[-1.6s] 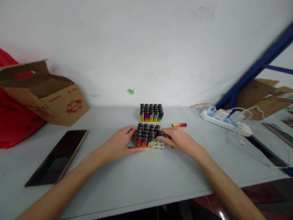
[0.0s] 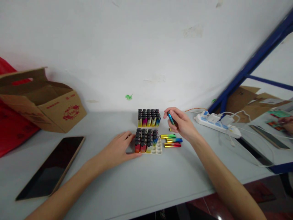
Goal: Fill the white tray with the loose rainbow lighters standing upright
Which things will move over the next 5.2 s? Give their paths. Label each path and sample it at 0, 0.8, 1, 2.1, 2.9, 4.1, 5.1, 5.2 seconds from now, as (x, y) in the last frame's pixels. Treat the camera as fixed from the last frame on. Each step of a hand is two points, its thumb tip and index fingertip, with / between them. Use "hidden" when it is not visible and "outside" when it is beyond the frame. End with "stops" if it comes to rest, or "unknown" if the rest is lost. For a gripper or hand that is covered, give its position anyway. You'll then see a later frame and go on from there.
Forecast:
blue and yellow lighter: (171, 119) (171, 130) (170, 130) (163, 135) (155, 143) stops
green and yellow lighter: (168, 136) (168, 136) (168, 136) (168, 136) (168, 136) (175, 121) (168, 130) (166, 129)
right hand: (169, 111)/(165, 113) (162, 123)/(171, 134) (161, 127)/(169, 135) (159, 130)/(159, 130) (158, 137)/(156, 132) (176, 114)/(173, 115) (159, 126)/(164, 134) (159, 127)/(161, 133)

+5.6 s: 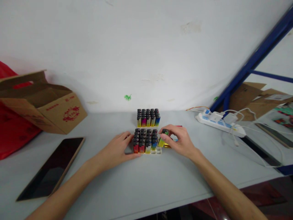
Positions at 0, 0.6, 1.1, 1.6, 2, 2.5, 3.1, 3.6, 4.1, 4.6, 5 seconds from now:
green and yellow lighter: (163, 138) (154, 148) stops
red and yellow lighter: (177, 126) (177, 126) (176, 126) (171, 121) (169, 122) (173, 123) (167, 126) (165, 129) (165, 130) (162, 132) (159, 131)
right hand: (158, 135)/(158, 136) (154, 147)/(153, 138) (179, 128)/(179, 127) (171, 117)/(172, 119) (166, 119)/(166, 122) (163, 122)/(170, 132) (158, 126)/(165, 134) (159, 133)/(161, 138) (157, 135)/(160, 138) (157, 140)/(161, 140) (172, 144)/(172, 140)

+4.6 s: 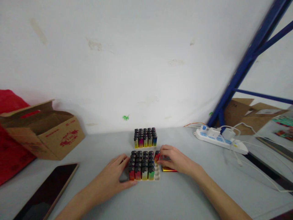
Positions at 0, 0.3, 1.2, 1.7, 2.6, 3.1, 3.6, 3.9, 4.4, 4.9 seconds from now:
blue and yellow lighter: (173, 164) (174, 164) (168, 148) (168, 151) (156, 157) stops
red and yellow lighter: (171, 170) (171, 170) (171, 170) (171, 170) (171, 170) (171, 170) (172, 170) (169, 152) (170, 147) (165, 148)
right hand: (156, 163)/(160, 162) (173, 166)/(172, 162) (167, 138)/(166, 146) (160, 147)/(168, 156) (154, 155)/(160, 160) (151, 161)/(161, 166) (169, 174)/(169, 164) (167, 155)/(168, 156) (167, 137)/(168, 145) (159, 144)/(164, 154)

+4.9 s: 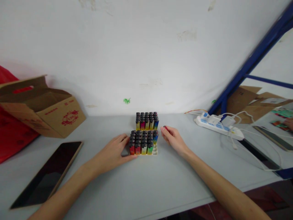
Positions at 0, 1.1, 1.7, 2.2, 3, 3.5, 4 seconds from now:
white tray of lighters: (144, 143) (144, 143) (144, 143) (144, 139) (147, 132) (146, 140) (145, 140)
green and yellow lighter: (150, 149) (150, 149) (150, 149) (150, 145) (153, 137) (152, 145) (152, 145)
red and yellow lighter: (166, 130) (160, 141) (156, 142) (155, 139) (157, 132) (156, 138) (156, 138)
left hand: (137, 155)/(134, 145) (137, 155)/(134, 145) (137, 155)/(134, 146) (140, 150)/(133, 142) (131, 116)/(135, 115) (134, 118)/(138, 116) (134, 118)/(138, 117)
right hand: (160, 126)/(164, 137) (155, 138)/(162, 145) (152, 143)/(156, 143) (155, 140)/(164, 145) (164, 113)/(159, 111) unknown

